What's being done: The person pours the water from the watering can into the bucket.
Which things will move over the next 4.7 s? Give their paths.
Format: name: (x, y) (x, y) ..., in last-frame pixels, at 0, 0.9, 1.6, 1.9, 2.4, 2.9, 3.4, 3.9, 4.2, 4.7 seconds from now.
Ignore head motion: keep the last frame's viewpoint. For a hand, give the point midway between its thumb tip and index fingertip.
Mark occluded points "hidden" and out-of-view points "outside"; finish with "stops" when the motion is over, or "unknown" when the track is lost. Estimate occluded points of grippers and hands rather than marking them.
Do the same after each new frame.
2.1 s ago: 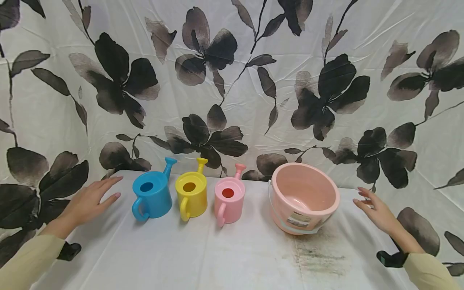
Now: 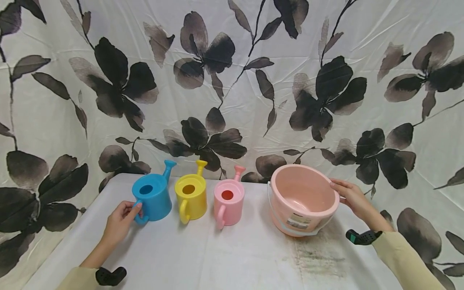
blue watering can: (153, 197) (151, 197) (152, 197) (151, 197) (151, 198) (146, 201) (139, 198) (144, 191) (153, 188) (173, 183)
left hand: (134, 204) (128, 202) (129, 199) (129, 200) (131, 201) (125, 202) (115, 198) (118, 191) (125, 188) (146, 180)

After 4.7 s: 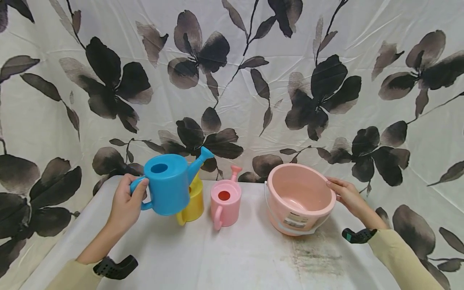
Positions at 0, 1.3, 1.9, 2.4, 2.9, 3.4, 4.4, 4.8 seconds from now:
blue watering can: (168, 184) (223, 178) (236, 174) (245, 175) (249, 174) (251, 174) stops
left hand: (140, 182) (198, 169) (214, 163) (225, 162) (231, 161) (233, 159) (236, 158) (237, 158)

